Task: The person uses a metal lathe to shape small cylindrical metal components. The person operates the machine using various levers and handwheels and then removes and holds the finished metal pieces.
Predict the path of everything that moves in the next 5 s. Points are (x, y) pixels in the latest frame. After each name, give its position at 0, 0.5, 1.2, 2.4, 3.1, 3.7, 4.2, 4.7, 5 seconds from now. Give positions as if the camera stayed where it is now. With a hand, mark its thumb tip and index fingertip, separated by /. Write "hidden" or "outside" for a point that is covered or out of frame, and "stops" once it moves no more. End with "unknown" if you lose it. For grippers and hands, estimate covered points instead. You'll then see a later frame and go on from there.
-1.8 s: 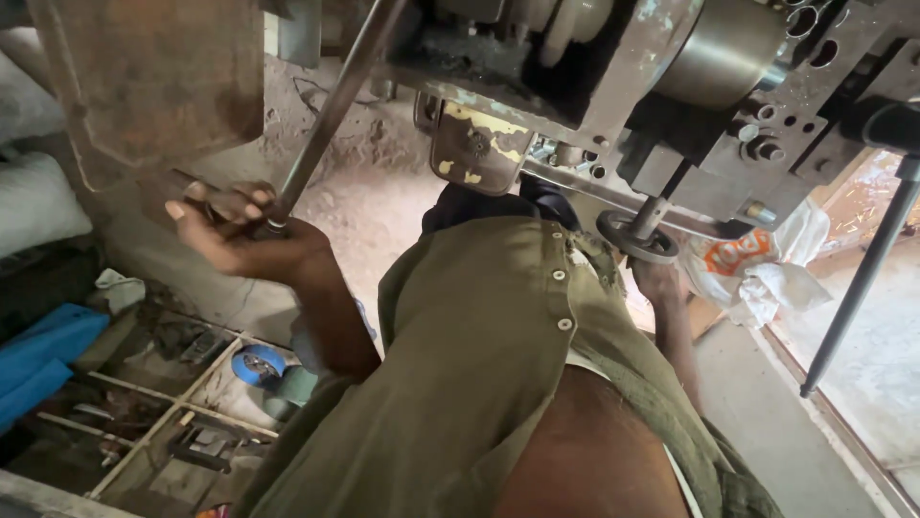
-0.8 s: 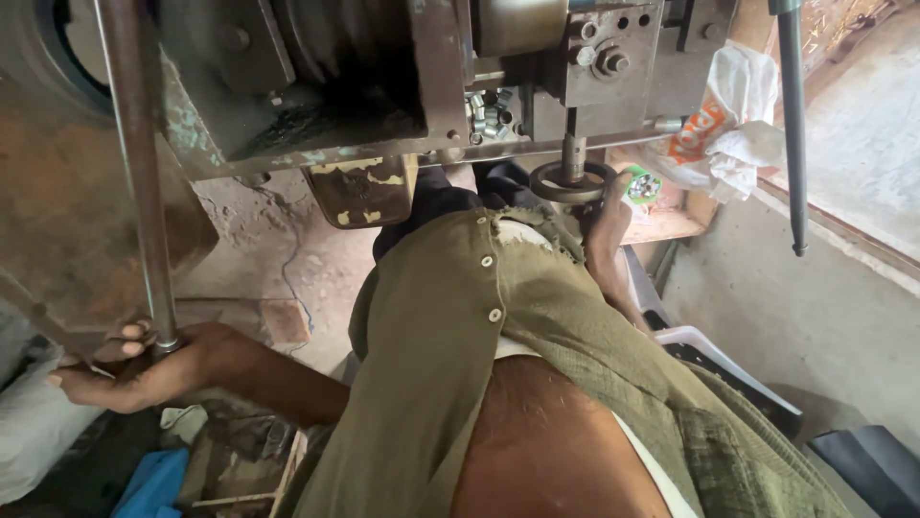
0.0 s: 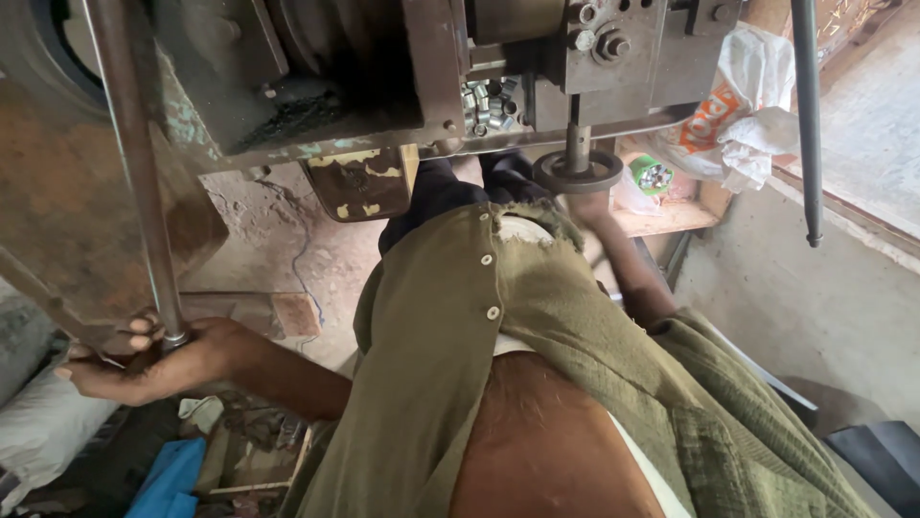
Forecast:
steel lever with knob end: (138, 170) (151, 171) (133, 160) (130, 149) (121, 148) (120, 151) (116, 150) (108, 141) (119, 139)
left hand: (140, 337)/(98, 366) (156, 317)/(101, 379) (78, 372)/(81, 341) (79, 369)/(86, 340) (90, 366)/(87, 330) (65, 372)/(85, 343) (68, 371)/(88, 344) (63, 368)/(78, 341) (72, 367)/(94, 335)
right hand: (559, 172)/(558, 163) (573, 180)/(562, 169) (545, 189)/(550, 167) (600, 179)/(591, 173) (546, 193)/(540, 172) (619, 170)/(583, 176) (649, 161)/(598, 187) (579, 172)/(576, 163) (539, 196)/(537, 185)

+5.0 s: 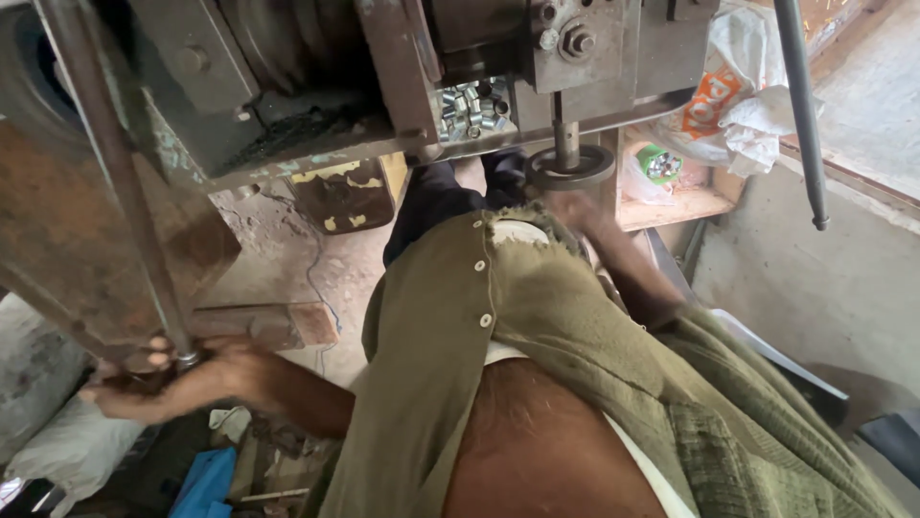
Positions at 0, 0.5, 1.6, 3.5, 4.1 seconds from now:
steel lever with knob end: (124, 181) (121, 180) (120, 178) (207, 259) (219, 245)
lathe handwheel: (569, 165) (575, 168) (576, 164) (560, 200) (560, 200)
left hand: (94, 399)/(113, 367) (84, 396)/(99, 364) (91, 398)/(106, 368) (227, 345)/(244, 339) (233, 334)/(246, 326)
right hand: (540, 197)/(538, 186) (577, 203)/(572, 197) (573, 176)/(567, 184) unknown

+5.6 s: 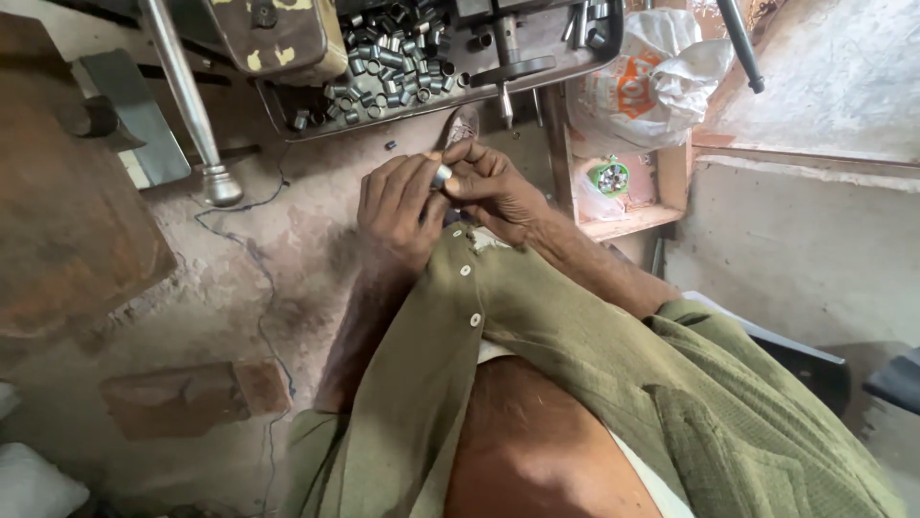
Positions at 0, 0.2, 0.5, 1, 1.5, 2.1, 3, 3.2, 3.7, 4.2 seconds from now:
small shiny metal cylinder: (441, 176) (416, 159) (366, 144) (393, 104) (455, 42) (403, 84) (322, 86) (322, 87) (334, 87) (330, 88)
small shiny metal cylinder: hidden hidden hidden hidden hidden (447, 83) (375, 77) (375, 79) (384, 80) (386, 84)
left hand: (442, 190)/(431, 152) (432, 176)/(408, 141) (374, 153)/(357, 122) (410, 114)/(379, 78) (458, 56)/(455, 23) (423, 98)/(401, 63) (364, 93)/(218, 38) (362, 93)/(196, 35) (372, 96)/(212, 44) (380, 99)/(208, 48)
right hand: (451, 182)/(445, 158) (483, 126)/(480, 103) unknown

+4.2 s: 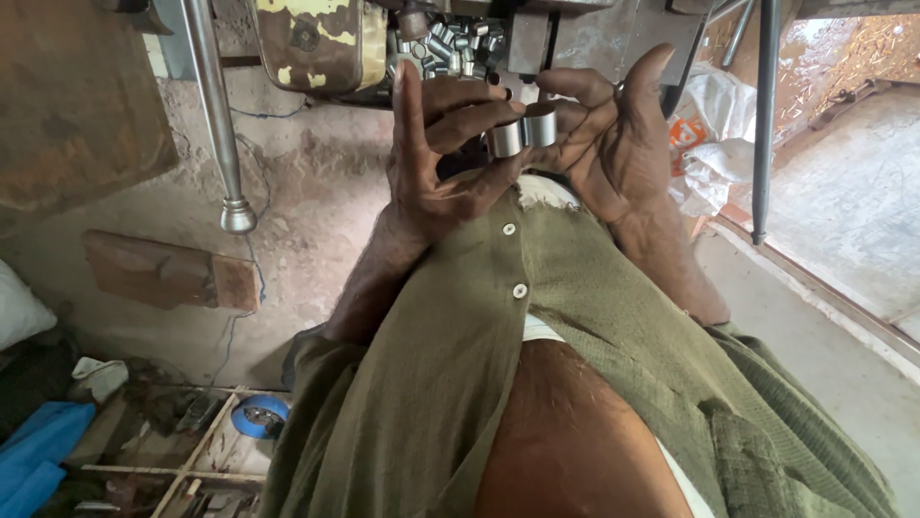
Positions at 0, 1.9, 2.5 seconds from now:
left hand: (536, 153)/(410, 68) (546, 25)/(539, 27) (496, 169)/(485, 172)

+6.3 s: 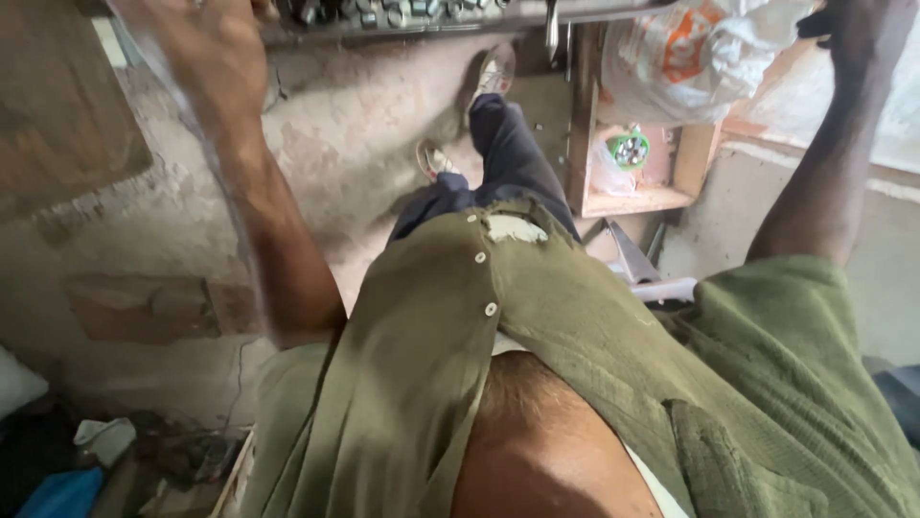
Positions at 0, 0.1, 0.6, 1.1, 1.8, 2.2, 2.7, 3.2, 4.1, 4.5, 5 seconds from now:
steel lever with knob end: hidden (190, 4) outside (39, 26) outside outside outside outside outside outside outside
lathe handwheel: (558, 6) (558, 6) (558, 6) (558, 6) (551, 51) (543, 55) (542, 59) (540, 53) (538, 49) (536, 51) (532, 58)
left hand: outside outside (130, 103)/(82, 70) outside outside outside outside outside outside outside outside
right hand: outside outside (849, 42)/(859, 29) (575, 75)/(570, 53) (483, 59)/(475, 48) (487, 86)/(477, 83) (493, 83)/(492, 75) (573, 81)/(563, 93) (581, 60)/(546, 72) (593, 50)/(557, 55) (599, 47)/(564, 73)

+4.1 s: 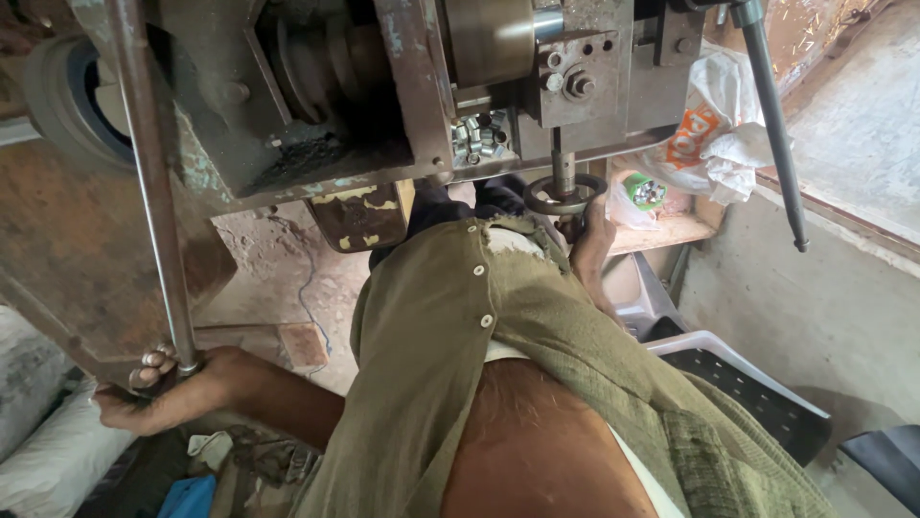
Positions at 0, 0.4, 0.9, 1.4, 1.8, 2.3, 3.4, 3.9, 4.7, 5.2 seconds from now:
steel lever with knob end: (154, 184) (153, 187) (151, 197) (207, 202) (199, 211) (187, 203) (159, 188) (156, 193) stops
lathe handwheel: (565, 193) (560, 194) (554, 201) (574, 217) (573, 203) (555, 208) (555, 201) stops
left hand: (100, 411)/(115, 381) (99, 413)/(104, 379) (86, 411)/(114, 382) (120, 389)/(138, 360) (167, 387)/(130, 383) (161, 391)/(137, 372) (97, 413)/(99, 376) (98, 414)/(98, 379) (148, 365)/(106, 388) (88, 411)/(97, 377)
right hand: (602, 201)/(573, 206) (611, 193)/(581, 193) (617, 187)/(588, 206) (545, 209)/(548, 197) (538, 209)/(531, 208) (562, 209)/(561, 191) (617, 197)/(578, 196) (633, 186)/(592, 214) (529, 219)/(536, 203) (556, 227)/(546, 224)

